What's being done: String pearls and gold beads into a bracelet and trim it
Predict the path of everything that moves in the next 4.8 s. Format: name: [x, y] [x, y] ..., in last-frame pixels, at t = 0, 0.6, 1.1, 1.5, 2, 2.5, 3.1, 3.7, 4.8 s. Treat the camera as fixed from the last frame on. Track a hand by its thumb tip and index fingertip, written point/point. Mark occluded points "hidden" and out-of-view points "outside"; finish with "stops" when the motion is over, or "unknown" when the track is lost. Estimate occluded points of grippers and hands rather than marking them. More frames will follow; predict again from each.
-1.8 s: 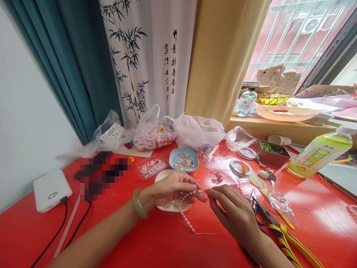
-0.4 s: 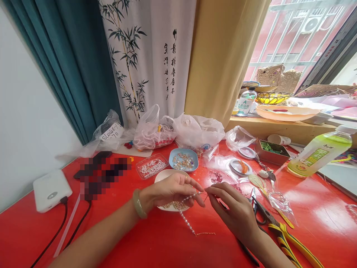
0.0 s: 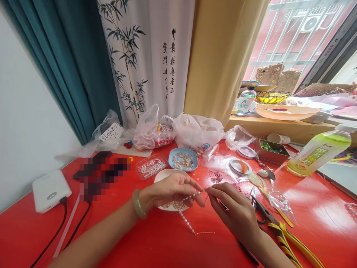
pearl and gold bead strand: [181, 213] [181, 213] [181, 213] [182, 214] [186, 215] [186, 214] [184, 215] [189, 211] [190, 213]
left hand: [198, 191]/[201, 192] [197, 188]/[200, 189] [197, 185]/[198, 186] [199, 184]/[195, 187] [198, 186]/[198, 186] [200, 189]/[201, 187] [198, 189]/[196, 190] [196, 184]/[195, 186] [209, 189]/[210, 193]
right hand: [213, 194]/[205, 193] [212, 196]/[204, 194] [212, 194]/[203, 194] [210, 194]/[201, 194] [210, 192]/[205, 191] [208, 192]/[204, 194] [208, 190]/[204, 194] [212, 184]/[208, 184] [209, 186]/[209, 195]

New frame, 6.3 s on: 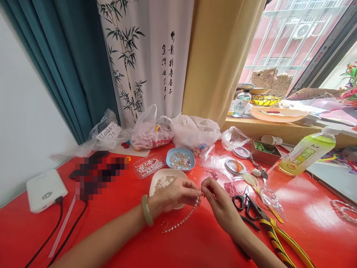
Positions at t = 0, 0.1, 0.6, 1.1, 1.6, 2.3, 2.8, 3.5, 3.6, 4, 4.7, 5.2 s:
pearl and gold bead strand: [189, 216] [189, 216] [186, 212] [188, 215] [192, 215] [180, 213] [174, 213] [170, 215] [170, 215] [171, 216] [174, 213] [174, 213]
left hand: [203, 194]/[199, 196] [202, 190]/[200, 194] [199, 188]/[201, 196] [202, 195]/[202, 200] [202, 198]/[204, 200] [205, 192]/[202, 190] [201, 192]/[199, 196] [202, 195]/[200, 199] [201, 195]/[199, 198] [200, 196]/[199, 200] [194, 185]/[193, 195] [196, 185]/[196, 193]
right hand: [204, 186]/[206, 196] [205, 186]/[206, 194] [205, 187]/[205, 193] [206, 187]/[207, 196] [208, 187]/[209, 195] [204, 184]/[203, 188] [201, 188]/[204, 197] [203, 188]/[206, 196] [203, 187]/[205, 196] [204, 187]/[205, 195] [199, 189]/[201, 196] [201, 195]/[198, 201]

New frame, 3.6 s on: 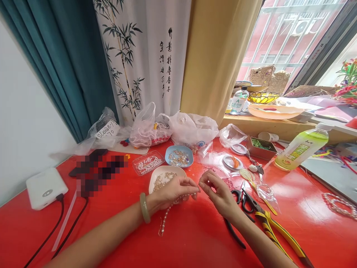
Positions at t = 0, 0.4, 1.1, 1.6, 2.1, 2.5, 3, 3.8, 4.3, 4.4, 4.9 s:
pearl and gold bead strand: [169, 208] [170, 210] [172, 207] [173, 207] [173, 205] [172, 207] [176, 207] [174, 213] [172, 216] [172, 216] [176, 209]
left hand: [199, 189]/[197, 193] [198, 190]/[197, 194] [192, 180]/[191, 189] [194, 180]/[194, 187] [190, 175]/[191, 179] [192, 177]/[193, 180] [189, 172]/[189, 178] [193, 180]/[194, 190] [194, 181]/[195, 192] [195, 182]/[194, 193] [196, 181]/[197, 180]
right hand: [201, 182]/[203, 190] [201, 182]/[203, 189] [197, 184]/[199, 190] [198, 189]/[196, 195] [192, 196]/[191, 204] [191, 186]/[188, 192] [193, 186]/[191, 193] [192, 192]/[192, 202] [194, 195]/[187, 199] [194, 195]/[186, 199] [196, 190]/[189, 179]

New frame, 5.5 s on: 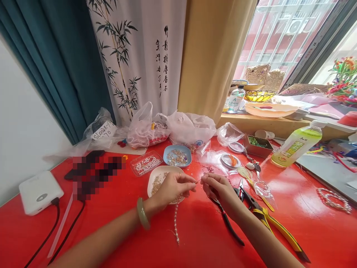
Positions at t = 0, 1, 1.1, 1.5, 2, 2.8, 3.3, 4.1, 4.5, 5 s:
pearl and gold bead strand: [176, 211] [175, 211] [174, 210] [170, 217] [168, 221] [165, 224] [166, 221] stops
small black pliers: [224, 214] [224, 214] [224, 214] [224, 210] [209, 185] [188, 178] [194, 194] [193, 197] [193, 197] [195, 195]
left hand: [196, 185]/[197, 184] [189, 179]/[188, 178] [188, 180]/[187, 178] [179, 185]/[179, 182] [177, 186]/[177, 183] [182, 194]/[183, 193] [176, 187]/[178, 185] [177, 187]/[178, 183] [177, 189]/[177, 187] [177, 187]/[178, 186]
right hand: [202, 177]/[202, 185] [225, 233]/[229, 208] [225, 232]/[229, 209] [231, 219]/[227, 208] [214, 195]/[205, 190] [200, 193]/[186, 187] [202, 210]/[191, 199] [200, 211]/[192, 209] [197, 208]/[190, 207] [201, 204]/[196, 205]

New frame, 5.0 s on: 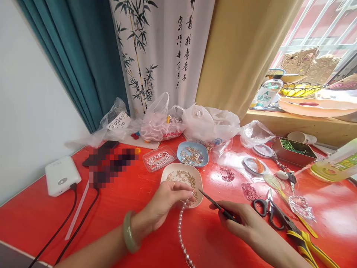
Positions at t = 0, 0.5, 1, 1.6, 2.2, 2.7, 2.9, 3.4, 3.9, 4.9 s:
pearl and gold bead strand: [180, 229] [179, 226] [179, 226] [179, 225] [180, 226] [181, 226] [180, 226] [179, 227] [186, 232] [204, 231]
small black pliers: [219, 208] [216, 211] [217, 211] [218, 212] [218, 212] [217, 210] [228, 192] [225, 187] [231, 192] [231, 192]
left hand: [195, 194]/[195, 192] [194, 192]/[194, 191] [195, 195]/[196, 191] [194, 195]/[195, 191] [195, 196]/[196, 193] [196, 196]/[196, 193] [194, 193]/[193, 190] [196, 196]/[196, 190] [200, 200]/[202, 194] [205, 211]/[207, 201]
right hand: [224, 217]/[216, 217] [224, 224]/[211, 216] [225, 223]/[211, 219] [222, 222]/[211, 218] [228, 224]/[212, 217] [228, 223]/[217, 222] [231, 203]/[221, 195] [225, 192]/[225, 184] [197, 214]/[189, 200] [206, 205]/[203, 211]

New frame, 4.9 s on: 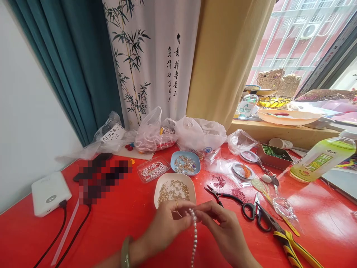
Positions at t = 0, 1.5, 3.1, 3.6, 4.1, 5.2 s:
pearl and gold bead strand: [195, 237] [191, 238] [193, 235] [193, 237] [191, 237] [188, 242]
yellow-handled pliers: [283, 237] [283, 237] [283, 237] [289, 233] [230, 222] [209, 219]
left hand: [196, 216]/[198, 207] [192, 206]/[193, 206] [187, 198]/[188, 197] [189, 199]/[191, 200] [189, 202]/[191, 200] [196, 219]/[203, 217]
right hand: [196, 210]/[194, 217] [225, 208]/[229, 209] [230, 197]/[231, 191] [289, 248]/[286, 247] [245, 250]/[224, 225] [221, 225]/[207, 215]

